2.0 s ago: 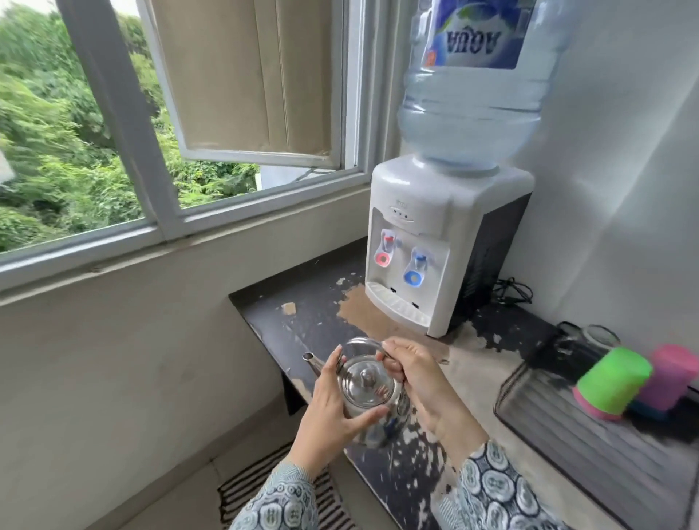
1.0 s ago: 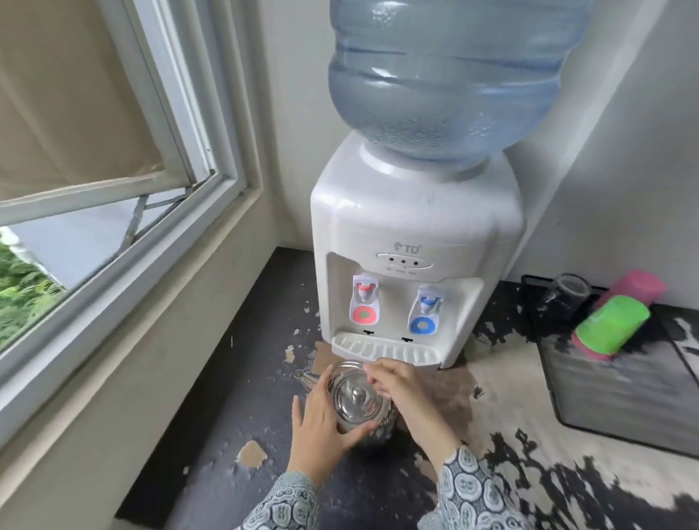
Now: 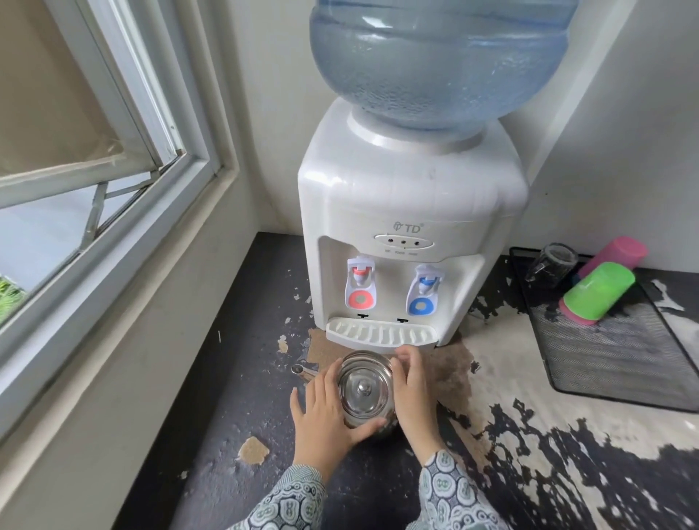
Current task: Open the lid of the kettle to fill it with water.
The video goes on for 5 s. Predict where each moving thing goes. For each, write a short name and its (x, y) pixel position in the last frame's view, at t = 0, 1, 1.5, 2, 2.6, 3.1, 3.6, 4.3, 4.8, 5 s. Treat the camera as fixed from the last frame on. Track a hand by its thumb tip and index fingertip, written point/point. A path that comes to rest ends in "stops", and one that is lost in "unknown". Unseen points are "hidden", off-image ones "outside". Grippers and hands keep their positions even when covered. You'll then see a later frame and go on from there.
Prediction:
stainless steel kettle: (364, 394) (359, 395) (363, 397) (364, 398) (355, 414) (329, 426) (323, 428) (359, 349) (359, 327) (360, 325)
round steel kettle lid: (364, 388) (359, 387) (413, 357) (443, 414) (450, 411) stops
left hand: (387, 419)/(336, 357) (385, 419)/(338, 360) (384, 419)/(337, 360) (383, 421)/(338, 361) (358, 447)/(337, 357) (331, 440)/(290, 403) (311, 429)/(286, 403) (368, 349)/(329, 327) (356, 310)/(330, 301) (357, 309)/(333, 302)
right hand: (385, 361)/(387, 364) (357, 374)/(367, 385) (421, 353)/(409, 360) (438, 414)/(450, 409) (364, 370)/(356, 368) (362, 423)/(369, 413) (354, 415)/(387, 381) (389, 330)/(403, 334) (383, 324)/(416, 315) (368, 322)/(384, 307)

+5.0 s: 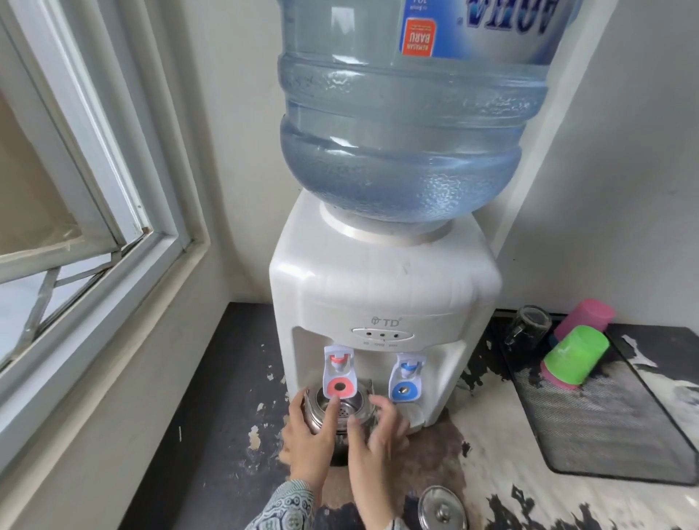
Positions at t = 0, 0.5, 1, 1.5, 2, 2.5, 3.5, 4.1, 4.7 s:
left hand: (336, 400)/(309, 389) (318, 395)/(308, 389) (304, 386)/(302, 399) (308, 389)/(304, 391) (327, 397)/(293, 390) (363, 430)/(302, 380) (370, 429)/(301, 370) (364, 426)/(298, 371) (364, 425)/(298, 370)
right hand: (349, 414)/(365, 395) (337, 403)/(342, 412) (349, 374)/(346, 397) (361, 433)/(361, 401) (342, 442)/(353, 395) (353, 449)/(366, 393) (347, 451)/(367, 394) (351, 372)/(351, 403) (346, 373)/(356, 394)

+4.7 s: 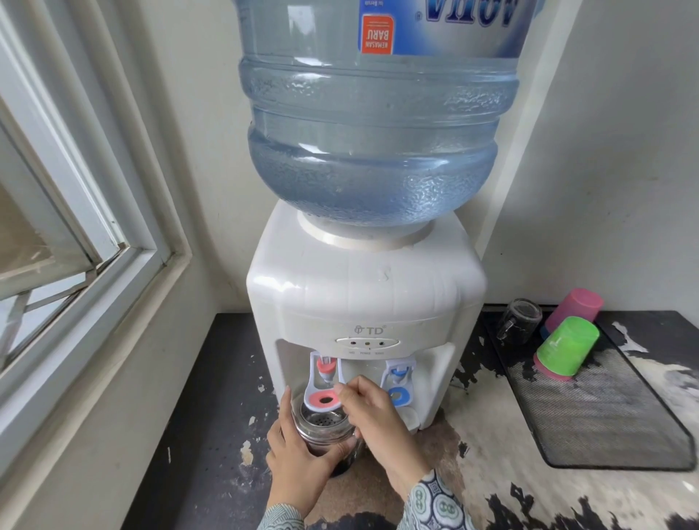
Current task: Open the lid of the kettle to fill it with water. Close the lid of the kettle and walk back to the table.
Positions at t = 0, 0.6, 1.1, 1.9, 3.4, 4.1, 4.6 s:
stainless steel kettle: (327, 426) (325, 427) (326, 426) (329, 516) outside stops
round steel kettle lid: (444, 517) (444, 517) (444, 517) (444, 517) outside stops
left hand: (356, 436)/(285, 383) (356, 438)/(284, 384) (357, 438)/(284, 382) outside/(292, 476) outside/(296, 519) stops
right hand: (333, 385)/(343, 407) (338, 397)/(342, 405) (346, 426)/(370, 418) outside/(377, 515) outside/(323, 523) outside/(313, 509) outside/(317, 511)

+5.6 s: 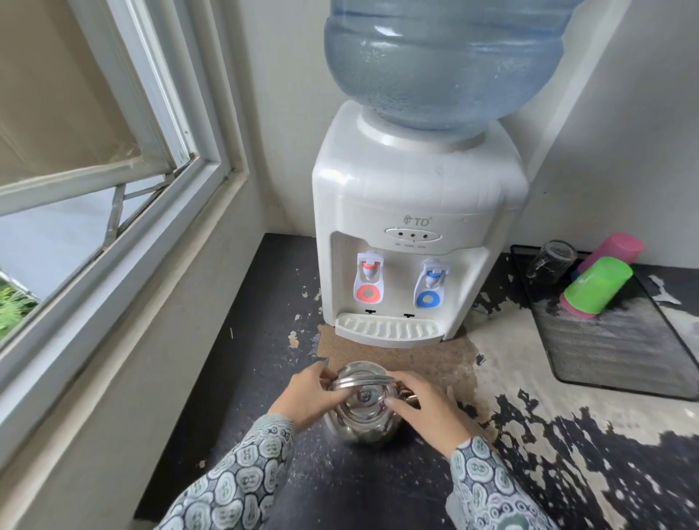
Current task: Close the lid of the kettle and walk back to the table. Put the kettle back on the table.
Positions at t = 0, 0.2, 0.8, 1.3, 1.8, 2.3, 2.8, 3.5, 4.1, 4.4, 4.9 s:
stainless steel kettle: (364, 405) (364, 403) (382, 419) (544, 520) hidden hidden hidden hidden hidden hidden hidden
round steel kettle lid: (366, 394) (366, 394) (379, 406) (534, 504) outside hidden hidden hidden hidden hidden hidden
left hand: (357, 391)/(342, 380) (358, 386)/(352, 372) (356, 382)/(366, 407) (541, 451)/(554, 463) outside unknown
right hand: (383, 397)/(383, 370) (398, 414)/(391, 404) (390, 388)/(372, 399) (554, 498)/outside unknown

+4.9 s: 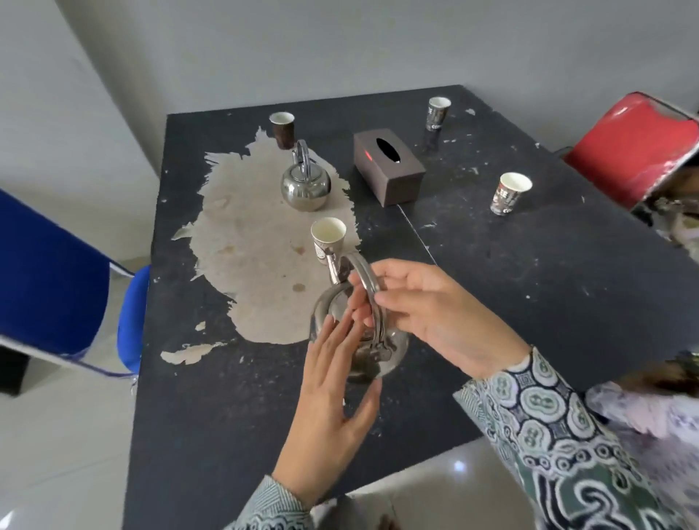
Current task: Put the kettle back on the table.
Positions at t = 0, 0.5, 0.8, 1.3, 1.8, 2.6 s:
stainless steel kettle: (359, 333) (471, 282) (492, 265) (476, 204) (466, 172) (468, 146)
round steel kettle lid: (358, 320) (467, 269) (486, 255) (473, 195) (464, 166) (467, 138)
left hand: (389, 375)/(371, 311) (477, 327)/(473, 275) (494, 304)/(490, 259) (474, 242)/(473, 205) (460, 199)/(465, 168) (463, 173)/(469, 143)
right hand: (380, 295)/(352, 286) (485, 239)/(458, 232) (499, 234)/(479, 232) (487, 191)/(475, 184) (469, 211)/(473, 196) (470, 187)/(458, 201)

